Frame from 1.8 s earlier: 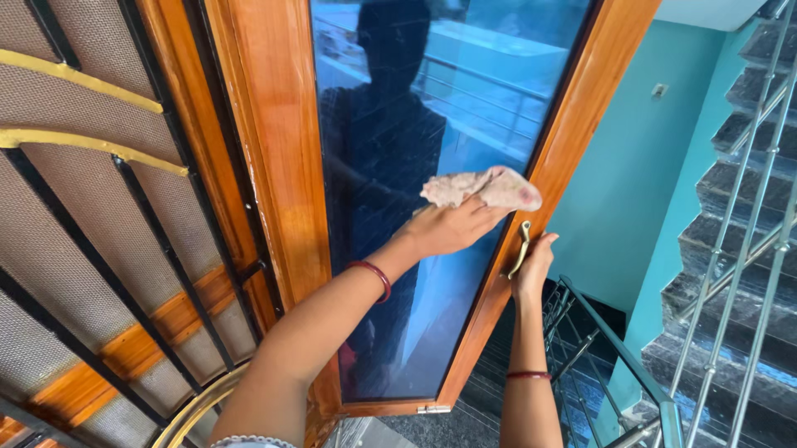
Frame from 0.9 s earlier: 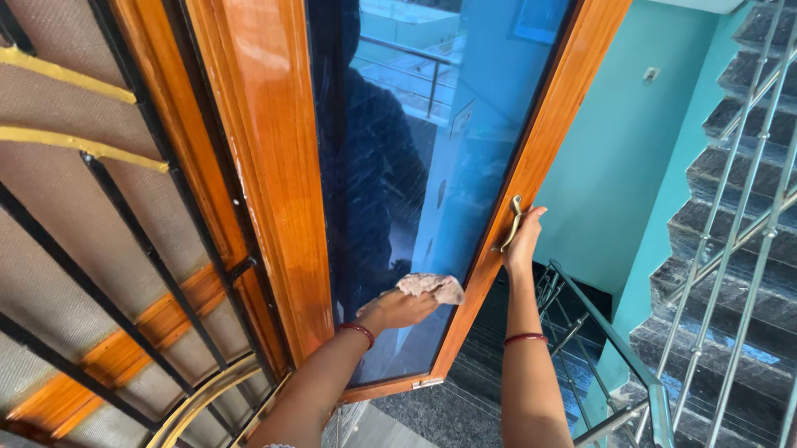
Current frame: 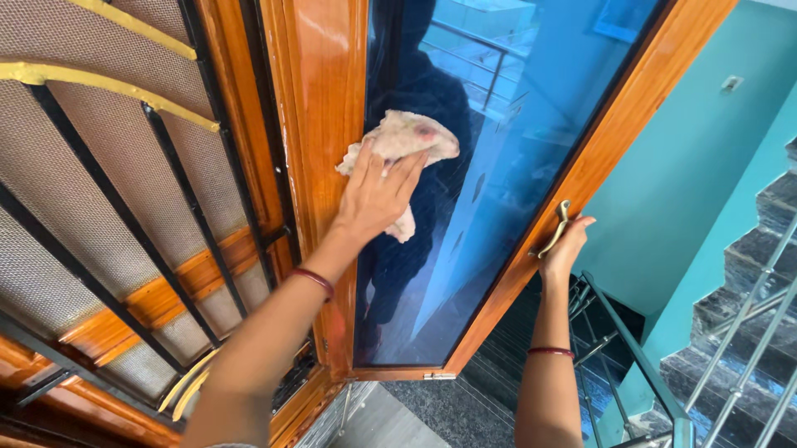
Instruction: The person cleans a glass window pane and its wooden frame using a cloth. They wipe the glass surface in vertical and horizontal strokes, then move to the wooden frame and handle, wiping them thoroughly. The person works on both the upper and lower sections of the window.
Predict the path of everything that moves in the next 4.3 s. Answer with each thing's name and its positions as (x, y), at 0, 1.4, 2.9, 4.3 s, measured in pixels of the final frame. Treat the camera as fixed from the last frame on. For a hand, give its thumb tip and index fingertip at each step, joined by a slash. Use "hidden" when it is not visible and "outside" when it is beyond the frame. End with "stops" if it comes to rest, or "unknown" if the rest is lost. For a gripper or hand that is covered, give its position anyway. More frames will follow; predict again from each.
pale floral cleaning cloth: (401, 149) (291, 188) (258, 372) outside
wood-framed blue glass window shutter: (471, 168) (472, 182) (396, 202) hidden
left hand: (403, 179)/(418, 154) (313, 209)/(317, 195) (232, 367)/(236, 338) unknown
right hand: (593, 219)/(562, 209) (591, 225)/(564, 211) (451, 286)/(445, 267) outside

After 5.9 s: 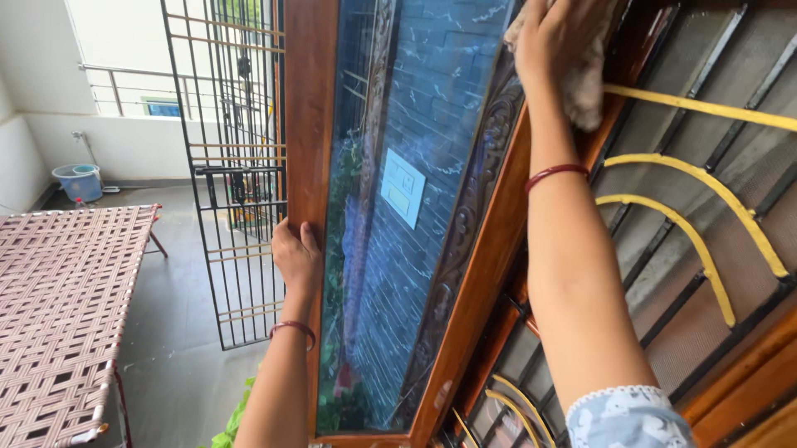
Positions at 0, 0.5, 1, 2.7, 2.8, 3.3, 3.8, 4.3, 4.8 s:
pale floral cleaning cloth: (579, 62) hidden hidden (324, 80) (326, 105) (371, 73) (375, 96) (445, 56) (493, 57)
wood-framed blue glass window shutter: (398, 218) (396, 217) (386, 222) (388, 223) (389, 221) (386, 218) (379, 217) (380, 213) (382, 210)
left hand: (306, 224)/(288, 218) (304, 226)/(286, 220) (291, 226)/(274, 219) (294, 227)/(275, 218) (296, 227)/(277, 218) (298, 223)/(279, 214) (290, 222)/(272, 214) (292, 217)/(275, 209) (291, 215)/(274, 208)

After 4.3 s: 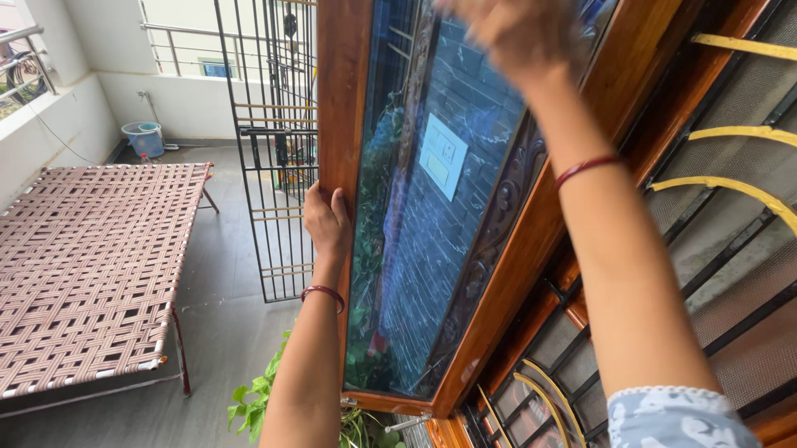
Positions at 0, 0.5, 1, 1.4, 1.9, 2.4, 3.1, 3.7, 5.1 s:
pale floral cleaning cloth: (511, 15) (565, 16) (611, 16) (595, 32) (539, 121) (566, 109) (607, 92) (528, 240) (398, 76)
wood-framed blue glass window shutter: (426, 189) (427, 186) (432, 184) (431, 181) (434, 181) (432, 179) (436, 181) (440, 178) (427, 183)

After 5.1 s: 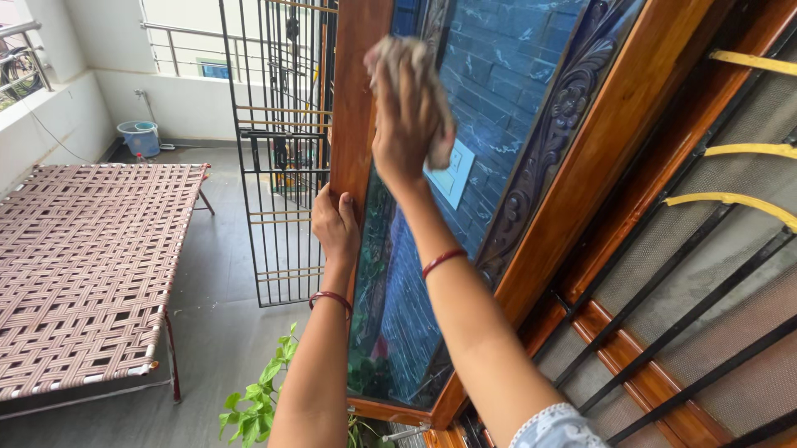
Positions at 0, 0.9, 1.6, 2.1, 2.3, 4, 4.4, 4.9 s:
pale floral cleaning cloth: (411, 90) (529, 60) (415, 216) (425, 239) (553, 109) (424, 41) (375, 133) (369, 217)
left hand: (344, 193)/(330, 182) (342, 192)/(332, 182) (345, 194)/(333, 184) (346, 194)/(334, 185) (346, 196)/(332, 187) (341, 202)/(315, 192) (318, 207)/(317, 194) (320, 201)/(341, 196)
right hand: (384, 97)/(385, 58) (512, 64)/(496, 39) (397, 224)/(381, 206) (401, 250)/(388, 244) (534, 114)/(512, 85) (358, 37)/(349, 5) (361, 152)/(327, 120) (360, 236)/(346, 205)

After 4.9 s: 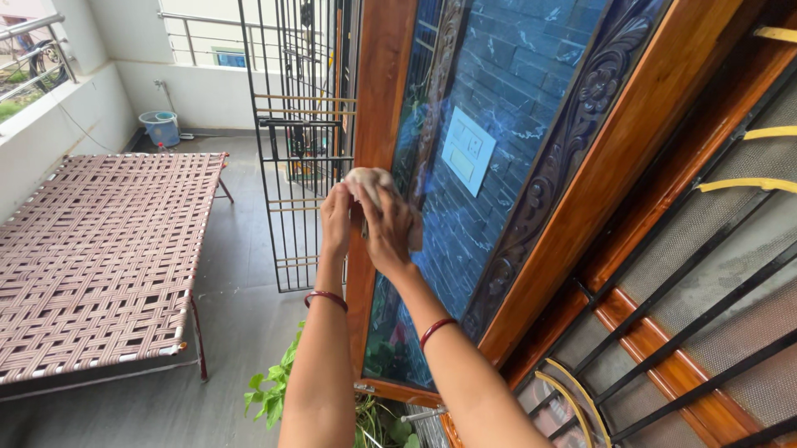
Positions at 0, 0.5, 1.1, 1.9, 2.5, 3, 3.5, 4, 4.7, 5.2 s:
pale floral cleaning cloth: (384, 202) (377, 240) (343, 204) (538, 134) (615, 124) (557, 230) (514, 279) (608, 89) (466, 67) (439, 176)
left hand: (338, 186)/(357, 183) (318, 183)/(353, 175) (293, 190)/(349, 179) (364, 182)/(351, 179) (365, 182)/(351, 181) (364, 181)/(351, 180) (364, 181)/(351, 181) (366, 184)/(352, 182) (364, 185)/(352, 182) (360, 187)/(350, 184)
right hand: (375, 220)/(362, 189) (380, 256)/(371, 231) (347, 209)/(358, 183) (542, 156)/(536, 129) (592, 153)/(596, 125) (541, 247)/(542, 227) (508, 296)/(505, 274) (597, 103)/(649, 72) (447, 85)/(434, 56) (434, 190)/(403, 185)

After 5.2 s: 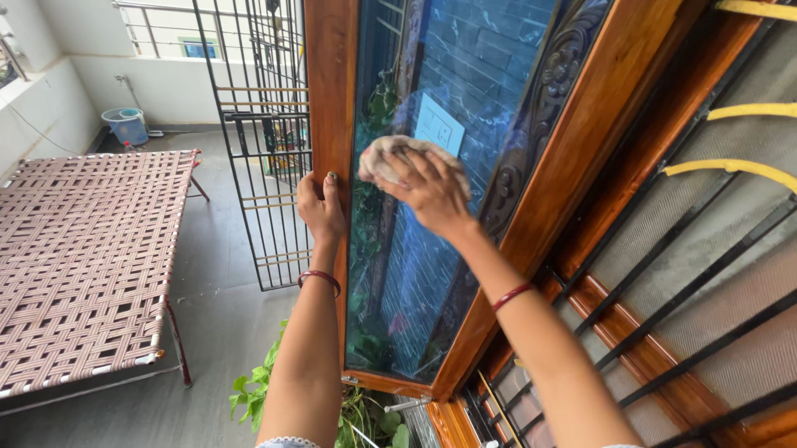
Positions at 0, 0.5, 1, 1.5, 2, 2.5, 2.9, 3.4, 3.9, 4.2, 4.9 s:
pale floral cleaning cloth: (411, 165) (496, 13) (392, 107) (445, 194) (428, 149) (376, 245) (443, 211) (438, 176) (382, 275) (443, 229) (477, 242)
right hand: (407, 181)/(374, 176) (487, 20)/outside (390, 135)/(357, 113) (453, 208)/(426, 200) (420, 170)/(401, 152) (375, 260)/(355, 247) (440, 223)/(430, 214) (430, 195)/(414, 179) (381, 287)/(368, 281) (441, 248)/(433, 236) (465, 255)/(462, 237)

